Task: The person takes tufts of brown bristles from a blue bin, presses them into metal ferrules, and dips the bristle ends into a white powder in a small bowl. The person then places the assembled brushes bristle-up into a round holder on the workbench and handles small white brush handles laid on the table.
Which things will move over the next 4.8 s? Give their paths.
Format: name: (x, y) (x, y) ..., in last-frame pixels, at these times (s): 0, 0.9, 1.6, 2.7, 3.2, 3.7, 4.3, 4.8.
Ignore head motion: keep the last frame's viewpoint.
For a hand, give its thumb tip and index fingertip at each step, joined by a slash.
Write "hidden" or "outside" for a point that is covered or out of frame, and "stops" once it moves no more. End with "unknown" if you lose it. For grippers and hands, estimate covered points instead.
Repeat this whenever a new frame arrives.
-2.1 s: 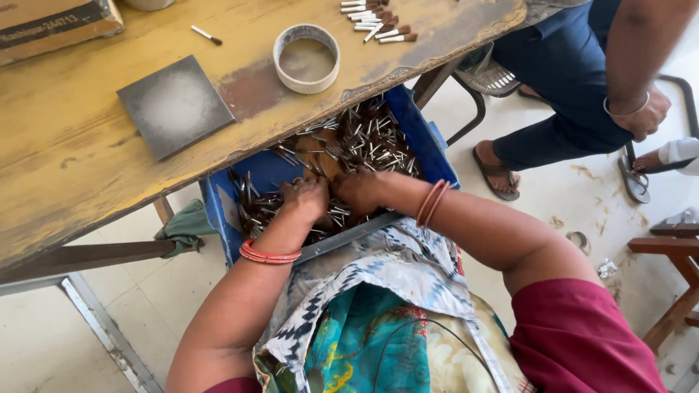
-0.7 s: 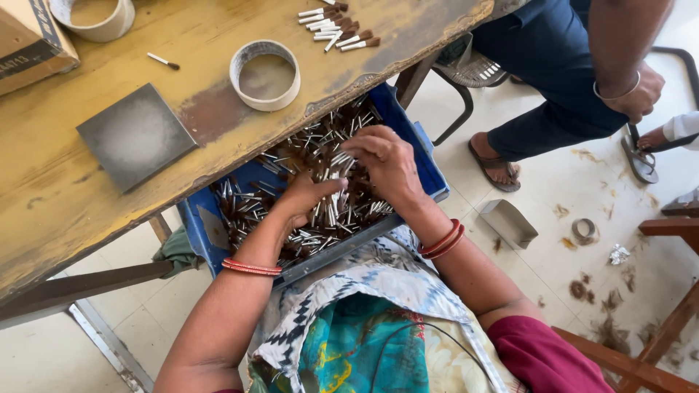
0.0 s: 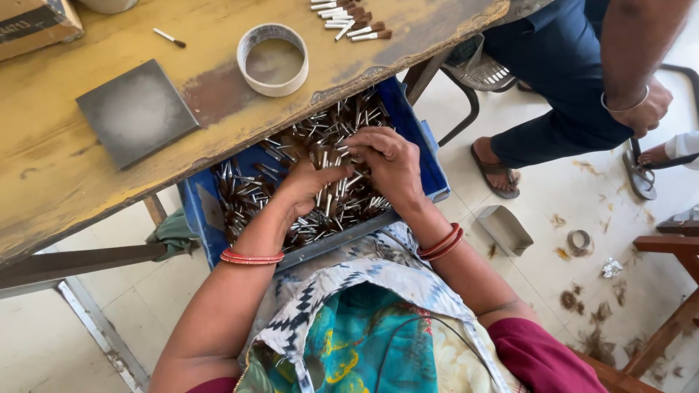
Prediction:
bunch of small brown-bristled brushes: (331, 172) (323, 167) (320, 163) (321, 163) (316, 167) (306, 165) (323, 157) (322, 165)
left hand: (348, 172)/(349, 161) (331, 149)/(338, 148) (335, 165)/(337, 156) (337, 165)/(337, 157) (332, 158)/(333, 138) (309, 148)/(314, 146) (343, 165)/(339, 152) (330, 149)/(335, 144)
right hand: (351, 157)/(346, 146) (353, 157)/(340, 145) (337, 176)/(324, 165) (339, 165)/(329, 155) (313, 195)/(303, 141) (330, 199)/(311, 187) (343, 149)/(347, 120) (352, 157)/(344, 145)

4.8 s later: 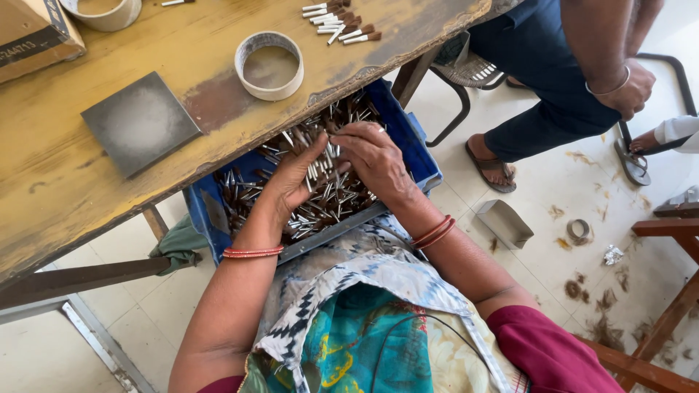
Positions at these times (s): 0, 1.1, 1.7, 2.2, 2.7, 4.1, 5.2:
left hand: (324, 141)/(328, 137) (328, 146)/(326, 137) (327, 151)/(326, 141) (336, 166)/(331, 139) (334, 167)/(331, 149) (327, 154)/(321, 138) (329, 151)/(331, 138)
right hand: (346, 148)/(338, 136) (352, 136)/(343, 125) (329, 161)/(319, 146) (332, 154)/(325, 133) (334, 168)/(315, 160) (322, 160)/(318, 147) (309, 192)/(300, 137)

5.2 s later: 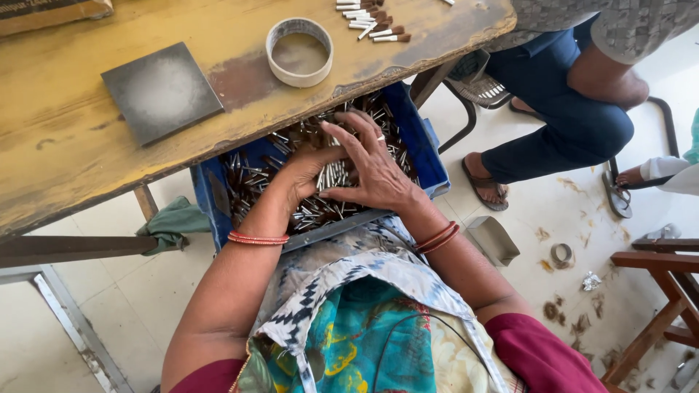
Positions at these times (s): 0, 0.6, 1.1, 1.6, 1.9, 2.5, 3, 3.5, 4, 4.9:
bunch of small brown-bristled brushes: (328, 162) (325, 146) (316, 153) (317, 147) (318, 152) (325, 146) (325, 157) (330, 170) (335, 144) (335, 151)
left hand: (346, 149)/(348, 137) (341, 157)/(335, 139) (328, 134)/(323, 127) (332, 137)/(330, 132) (351, 173)/(357, 151) (340, 139)/(339, 129) (327, 138)/(323, 128) (349, 173)/(350, 146) (349, 160)/(351, 141) (351, 174)/(355, 150)
right hand: (326, 186)/(325, 131) (345, 165)/(340, 154) (345, 182)/(314, 172) (334, 176)/(330, 154) (332, 188)/(321, 134) (356, 150)/(354, 138) (355, 167)/(346, 153) (333, 197)/(319, 145) (342, 163)/(354, 113) (328, 193)/(324, 131)

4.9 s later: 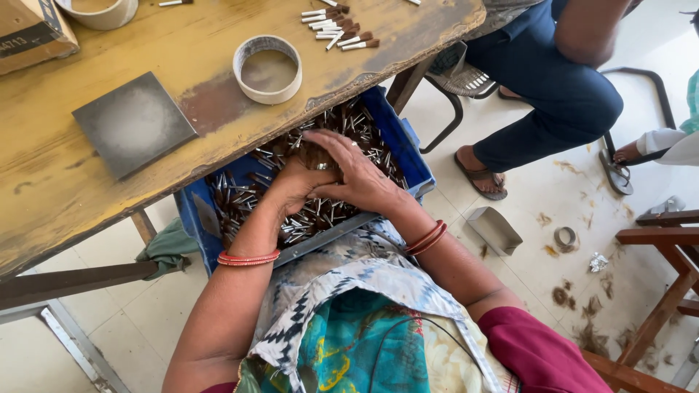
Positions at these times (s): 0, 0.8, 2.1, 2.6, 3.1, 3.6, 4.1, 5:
bunch of small brown-bristled brushes: (317, 157) (305, 159) (334, 168) (335, 168) (326, 162) (307, 152) (314, 147) (315, 161)
left hand: (336, 177)/(338, 154) (312, 144)/(304, 132) (346, 180)/(333, 125) (347, 180)/(330, 119) (339, 173)/(329, 119) (319, 146)/(309, 130) (325, 158)/(314, 139) (330, 168)/(327, 148)
right hand: (312, 199)/(302, 139) (314, 190)/(298, 184) (338, 149)/(336, 145) (342, 146)/(339, 144) (343, 151)/(339, 141) (327, 173)/(324, 157) (318, 183)/(314, 153) (322, 179)/(319, 150)

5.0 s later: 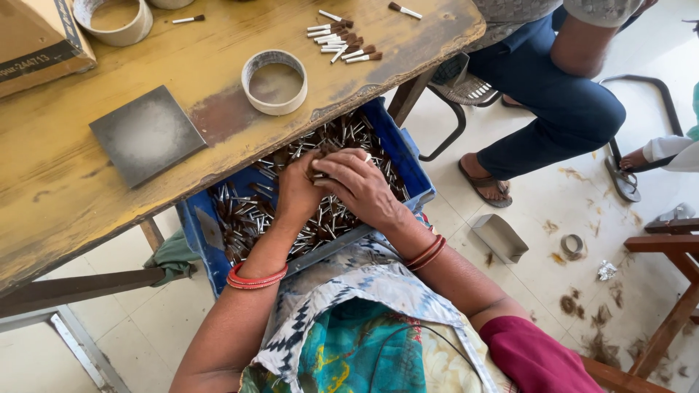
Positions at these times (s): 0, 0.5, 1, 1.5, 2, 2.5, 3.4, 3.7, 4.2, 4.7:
bunch of small brown-bristled brushes: (318, 168) (317, 161) (316, 167) (315, 170) (315, 171) (324, 169) (306, 163) (314, 169) (318, 163) (342, 185)
left hand: (333, 175)/(329, 156) (326, 159)/(328, 147) (334, 170)/(333, 161) (343, 188)/(340, 157) (342, 184)/(337, 158) (336, 178)/(320, 132) (320, 159)/(318, 148) (340, 188)/(341, 166) (329, 174)/(321, 155) (362, 211)/(334, 128)
right hand: (325, 186)/(321, 158) (345, 168)/(344, 153) (330, 185)/(324, 171) (318, 209)/(307, 154) (319, 205)/(301, 153) (335, 166)/(334, 142) (331, 180)/(329, 169) (316, 210)/(304, 156) (325, 197)/(320, 143) (328, 176)/(332, 168)

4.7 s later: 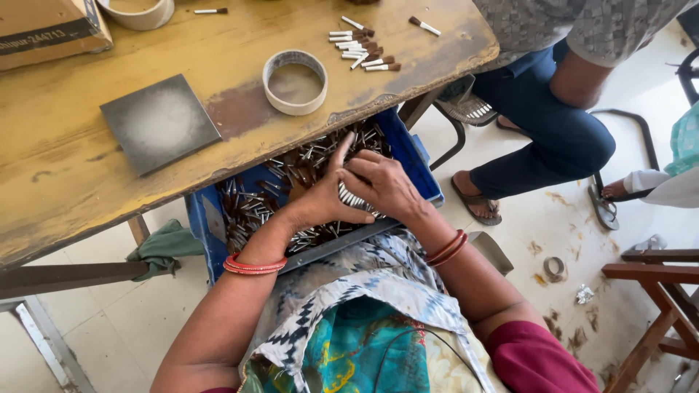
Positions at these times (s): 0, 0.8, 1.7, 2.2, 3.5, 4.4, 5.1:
bunch of small brown-bristled brushes: (352, 191) (292, 68) (279, 56) stops
bunch of small brown-bristled brushes: hidden hidden hidden (317, 196) (329, 177) (314, 163) (311, 176)
left hand: (371, 218)/(350, 134) (379, 221)/(384, 217) (288, 151)/(264, 139) (320, 225)/(299, 161) (335, 164)/(338, 167) (332, 162)/(331, 157) (324, 160)/(327, 154)
right hand: (342, 181)/(346, 173) (257, 82)/(247, 28) (330, 219)/(315, 188) (337, 227)/(323, 169) (352, 162)/(349, 150) (339, 155)/(338, 155) (319, 200)/(314, 154)

